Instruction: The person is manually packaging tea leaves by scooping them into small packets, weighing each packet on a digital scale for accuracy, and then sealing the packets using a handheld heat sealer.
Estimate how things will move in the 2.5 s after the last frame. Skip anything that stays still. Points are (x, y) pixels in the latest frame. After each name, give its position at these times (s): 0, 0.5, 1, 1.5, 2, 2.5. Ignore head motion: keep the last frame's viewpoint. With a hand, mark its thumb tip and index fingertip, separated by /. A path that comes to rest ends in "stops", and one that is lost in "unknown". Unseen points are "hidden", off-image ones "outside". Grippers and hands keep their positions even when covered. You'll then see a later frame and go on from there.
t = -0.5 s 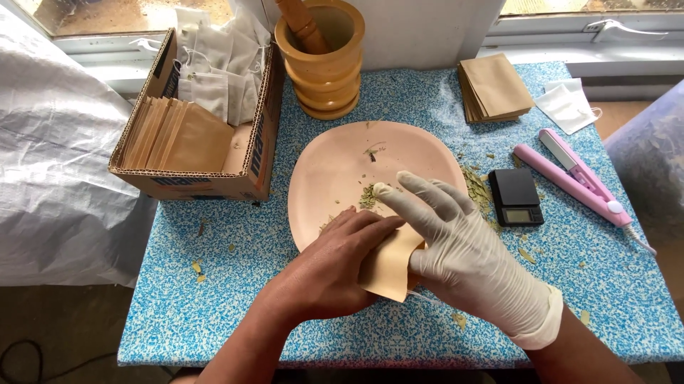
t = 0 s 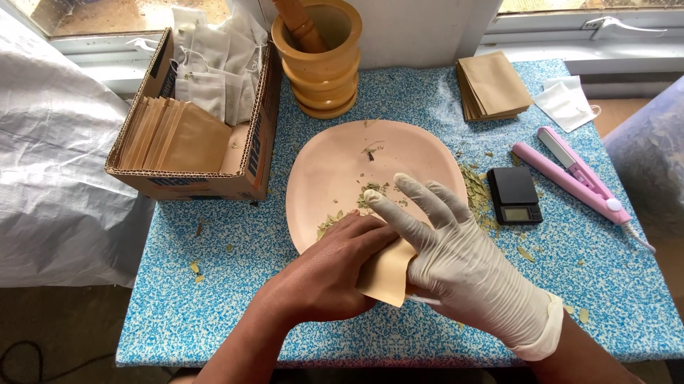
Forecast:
brown paper packet: (386, 272) (385, 271) (375, 256) (383, 265) stops
left hand: (374, 294)/(409, 242) (366, 293)/(414, 234) (364, 291)/(391, 213) (373, 293)/(402, 224) stops
right hand: (387, 271)/(364, 245) (401, 274)/(395, 267) (412, 278)/(403, 255) (410, 273)/(411, 260) (423, 242)/(422, 233) (417, 267)/(417, 254)

